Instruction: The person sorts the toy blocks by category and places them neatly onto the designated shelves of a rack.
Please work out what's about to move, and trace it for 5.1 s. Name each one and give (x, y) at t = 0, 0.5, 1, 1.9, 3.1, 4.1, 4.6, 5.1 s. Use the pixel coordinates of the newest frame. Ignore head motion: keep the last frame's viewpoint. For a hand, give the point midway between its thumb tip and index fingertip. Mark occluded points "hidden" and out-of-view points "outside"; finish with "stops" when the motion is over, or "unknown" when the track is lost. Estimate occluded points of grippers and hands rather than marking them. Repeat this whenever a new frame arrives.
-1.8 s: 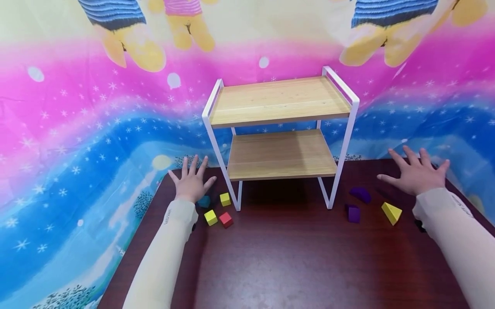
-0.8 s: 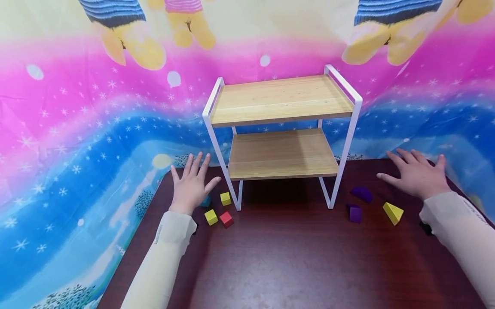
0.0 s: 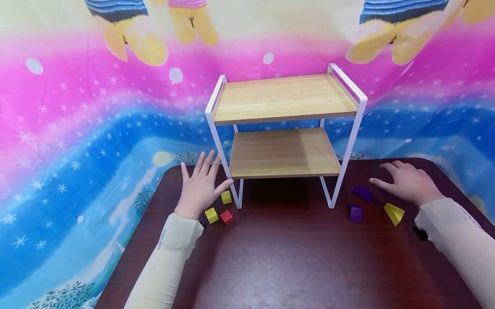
right hand: (381, 174) (376, 179) (372, 183) (369, 191) stops

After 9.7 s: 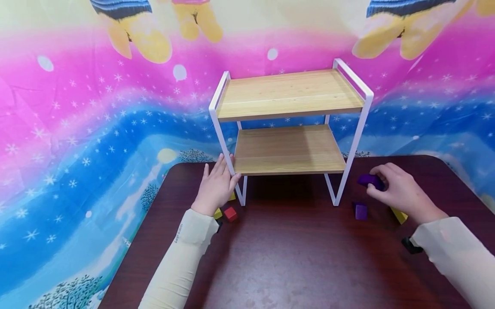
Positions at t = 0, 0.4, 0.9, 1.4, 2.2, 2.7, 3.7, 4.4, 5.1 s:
purple triangular block: (370, 180) (368, 179) (367, 177) (366, 177) (364, 178) (358, 177) (349, 172) (339, 165) (337, 160)
right hand: (373, 182) (371, 181) (370, 179) (371, 179) (370, 181) (364, 180) (356, 173) (348, 170) (347, 165)

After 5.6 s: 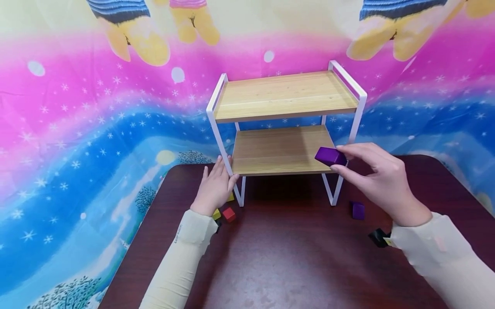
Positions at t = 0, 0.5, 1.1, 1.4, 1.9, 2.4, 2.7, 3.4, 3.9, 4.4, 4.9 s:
purple triangular block: (330, 157) (324, 151) (317, 144) (314, 139) (306, 133) (299, 126) (292, 120) (280, 108) (265, 102) (254, 97) (246, 97)
right hand: (340, 162) (335, 156) (329, 147) (325, 141) (318, 134) (310, 126) (303, 121) (291, 106) (273, 99) (258, 93) (248, 93)

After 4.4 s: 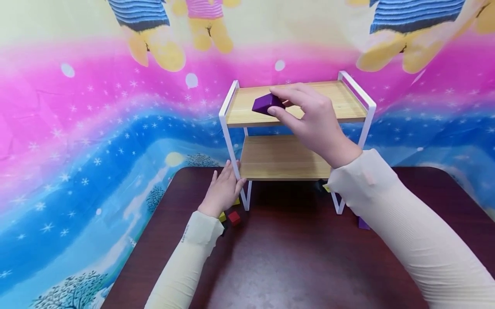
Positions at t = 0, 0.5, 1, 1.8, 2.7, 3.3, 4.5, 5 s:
purple triangular block: (267, 104) (258, 104) (255, 104) (245, 107) (242, 112) stops
right hand: (271, 100) (261, 100) (257, 99) (244, 103) (240, 109) (239, 112) (245, 109) (261, 119)

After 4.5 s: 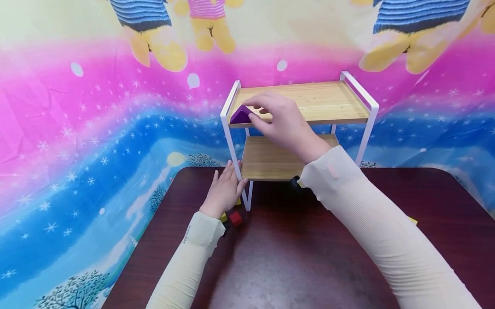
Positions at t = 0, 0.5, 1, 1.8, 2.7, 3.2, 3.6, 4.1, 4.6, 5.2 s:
right hand: (247, 110) (263, 120) (275, 135) (288, 150) (311, 171) (326, 171) (341, 173) (359, 174) (361, 181) (362, 192)

